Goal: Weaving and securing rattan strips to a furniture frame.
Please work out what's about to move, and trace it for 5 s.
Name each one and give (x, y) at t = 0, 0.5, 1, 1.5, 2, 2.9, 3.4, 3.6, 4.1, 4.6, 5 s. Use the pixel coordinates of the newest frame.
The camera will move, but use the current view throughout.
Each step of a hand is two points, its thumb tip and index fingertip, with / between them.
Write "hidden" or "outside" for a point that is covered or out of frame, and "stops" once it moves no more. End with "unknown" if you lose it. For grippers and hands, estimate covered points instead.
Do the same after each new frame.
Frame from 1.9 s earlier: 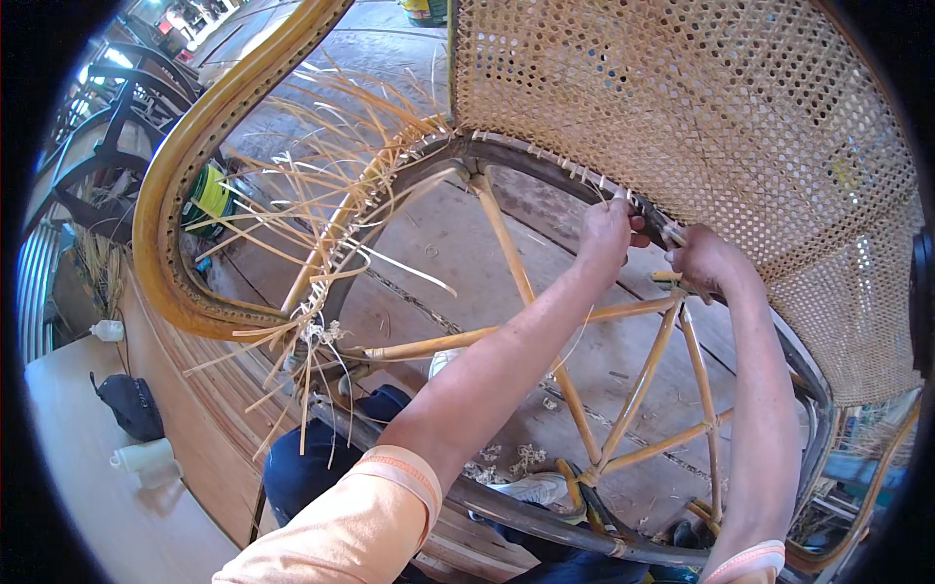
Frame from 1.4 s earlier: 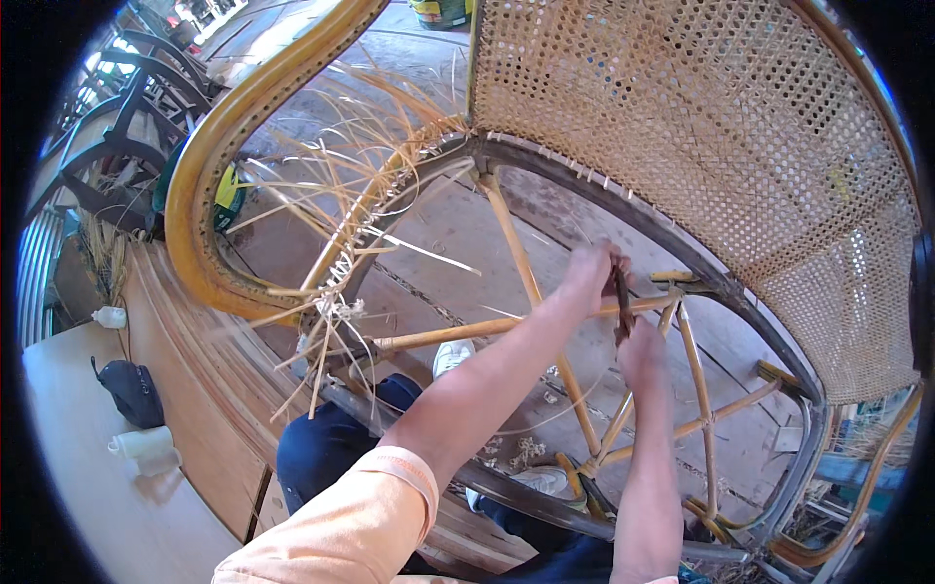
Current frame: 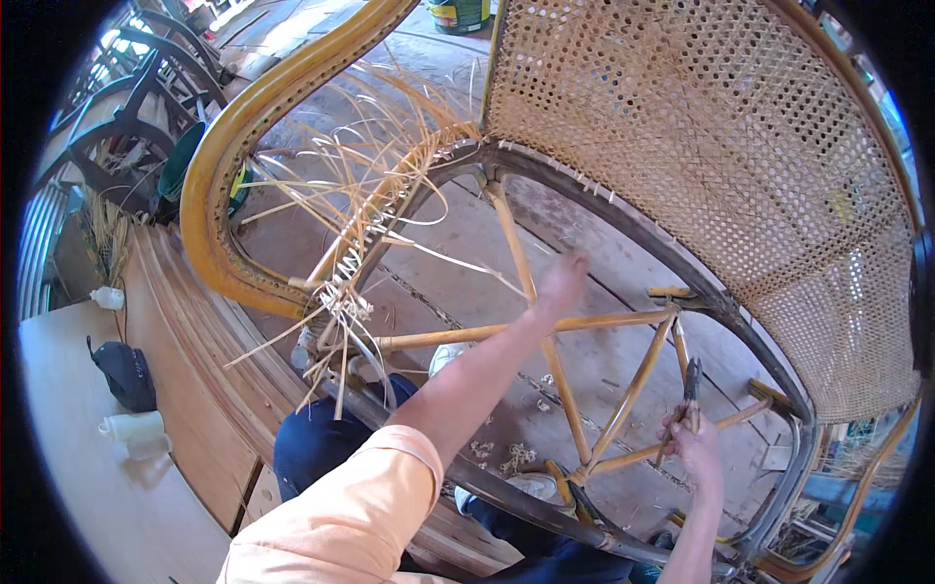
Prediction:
metal cutting pliers: (690, 400) (665, 258) (643, 240) outside outside outside outside (652, 537) (628, 288) (628, 270) (632, 248)
bunch of thin rattan strips: hidden hidden hidden (633, 507) (488, 576) (486, 575) (487, 506) (395, 445) (475, 337) (539, 246) (573, 196)
left hand: (595, 255)/(594, 268) (559, 227)/(567, 243) (585, 213)/(592, 225) (643, 513)/(625, 532) outside outside outside (577, 407)/(570, 422) (516, 154)/(525, 172) (520, 150)/(522, 163) (580, 193)/(583, 214)
right hand: (677, 421)/(677, 414) (669, 285)/(680, 285) (629, 268)/(637, 269) outside outside outside outside (630, 564)/(632, 553) (626, 325)/(628, 321) (629, 305)/(633, 299) (633, 276)/(646, 288)

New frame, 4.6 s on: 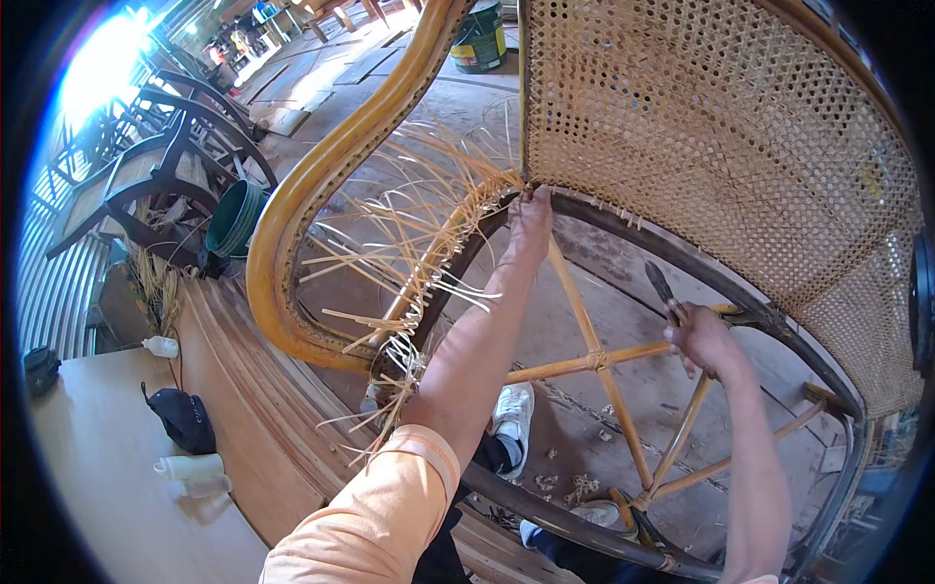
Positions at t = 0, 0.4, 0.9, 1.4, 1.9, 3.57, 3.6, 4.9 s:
metal cutting pliers: (666, 298) (669, 272) (675, 260) (662, 243) (632, 304) (627, 319) (628, 317) (639, 213)
bunch of thin rattan strips: (575, 286) (604, 227) (629, 219) (623, 215) (591, 272) hidden hidden hidden
left hand: (544, 186)/(548, 198) (609, 223)/(616, 244) (637, 221)/(637, 239) (632, 218)/(638, 238) (599, 267)/(607, 285) (616, 275)/(622, 293) (614, 275)/(621, 294) (580, 230)/(587, 239)
right hand: (670, 333)/(675, 325) (672, 301)/(686, 311) (676, 285)/(690, 287) (674, 272)/(682, 270) (642, 331)/(646, 328) (642, 341)/(649, 340) (644, 346)/(650, 344) (651, 243)/(658, 247)

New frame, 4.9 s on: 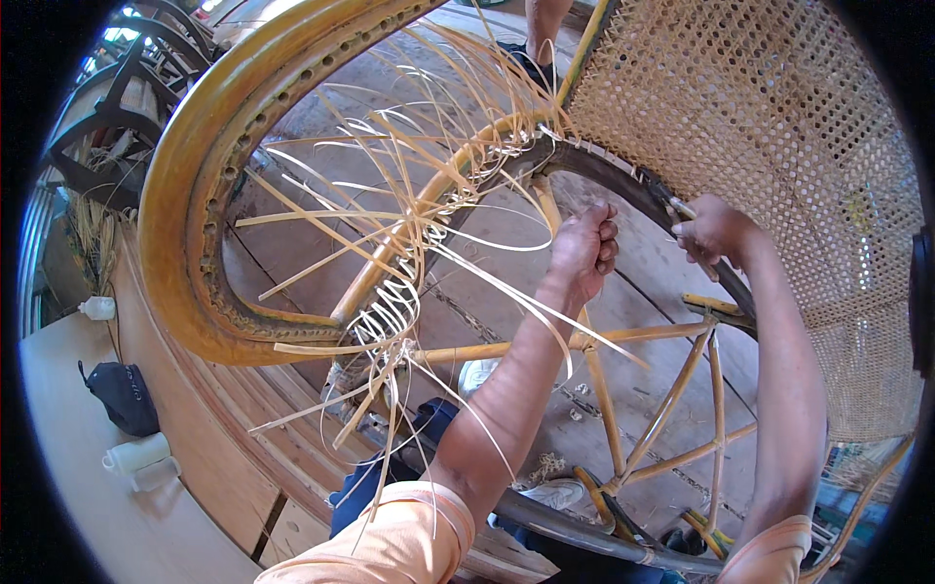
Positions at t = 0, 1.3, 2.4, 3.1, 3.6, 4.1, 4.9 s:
metal cutting pliers: (668, 200) (655, 509) outside outside outside (703, 407) (656, 259)
bunch of thin rattan strips: hidden (597, 180) (563, 579) (614, 566) (579, 514) hidden hidden
left hand: (605, 204)/(611, 216) (600, 191)/(589, 191) outside outside outside (590, 211)/(609, 232) (590, 141)/(578, 160)
right hand: (675, 235)/(681, 241) (630, 531)/(626, 531) outside outside outside (694, 453)/(694, 444) (649, 292)/(649, 288)

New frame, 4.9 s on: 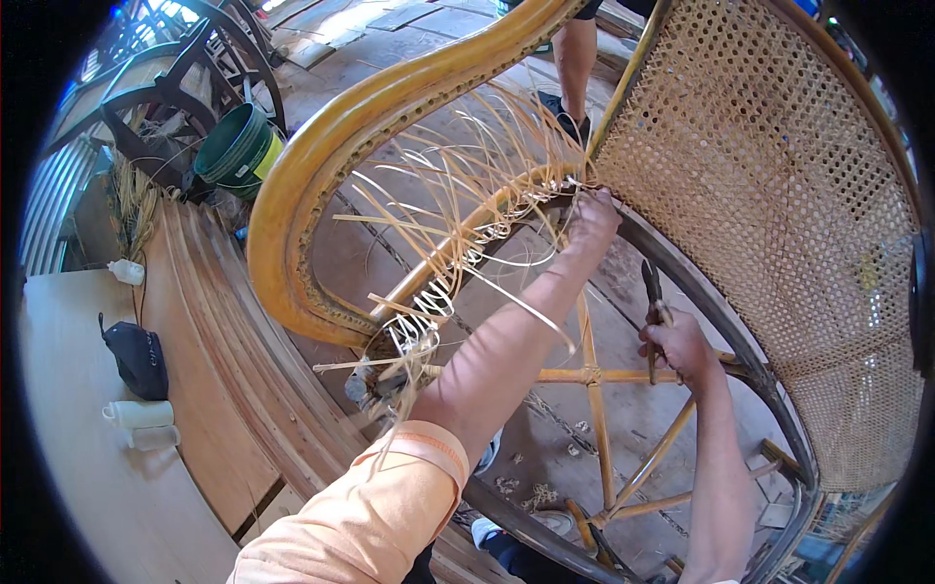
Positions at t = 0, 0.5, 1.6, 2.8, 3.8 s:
metal cutting pliers: (654, 299) (666, 351) outside hidden hidden
bunch of thin rattan strips: hidden hidden (553, 556) outside (807, 274)
left hand: (605, 188)/(593, 205) (585, 194)/(574, 201) outside outside (886, 204)/(871, 182)
right hand: (646, 330)/(646, 327) (656, 381)/(654, 376) outside outside outside

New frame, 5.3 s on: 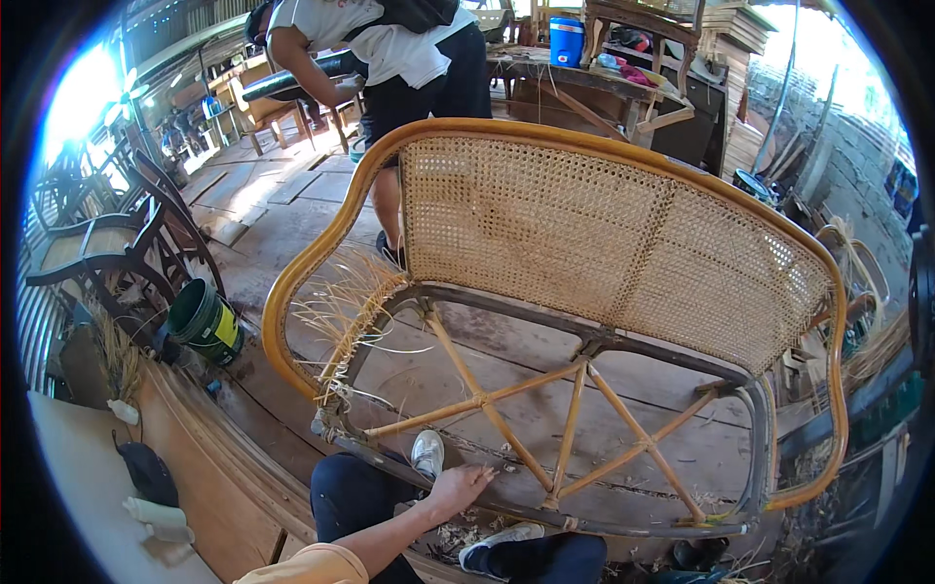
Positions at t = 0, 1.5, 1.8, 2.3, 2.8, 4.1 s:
bunch of thin rattan strips: (494, 472) hidden hidden hidden (518, 107) (536, 104)
dark-handled knife: hidden outside outside outside (633, 371) (614, 194)
left hand: (491, 479)/(485, 475) (468, 443)/(467, 452) (476, 449)/(471, 458) (473, 419)/(471, 428) (521, 117)/(513, 121) (539, 115)/(531, 116)
right hand: outside outside outside outside (637, 367)/(624, 382) (612, 180)/(611, 193)

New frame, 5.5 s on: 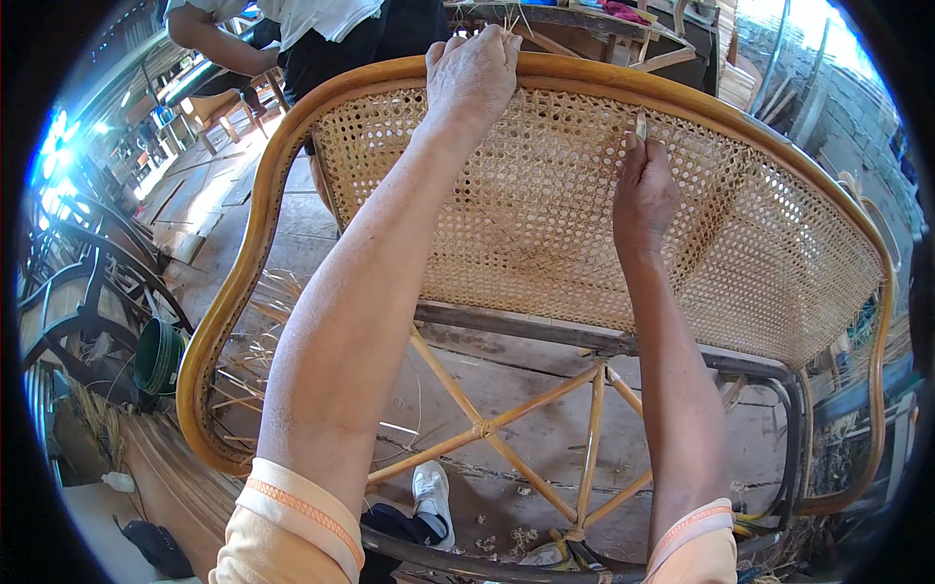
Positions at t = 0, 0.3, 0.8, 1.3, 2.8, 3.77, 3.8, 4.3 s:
dark-handled knife: (640, 139) (644, 179) (641, 188) (807, 213) hidden (647, 147) stops
right hand: (630, 137)/(632, 155) (635, 140)/(633, 166) (638, 127)/(626, 154) (791, 165)/(765, 133) (676, 140)/(668, 138) (652, 181)/(656, 150) (651, 182)/(655, 150) (644, 185)/(653, 153)

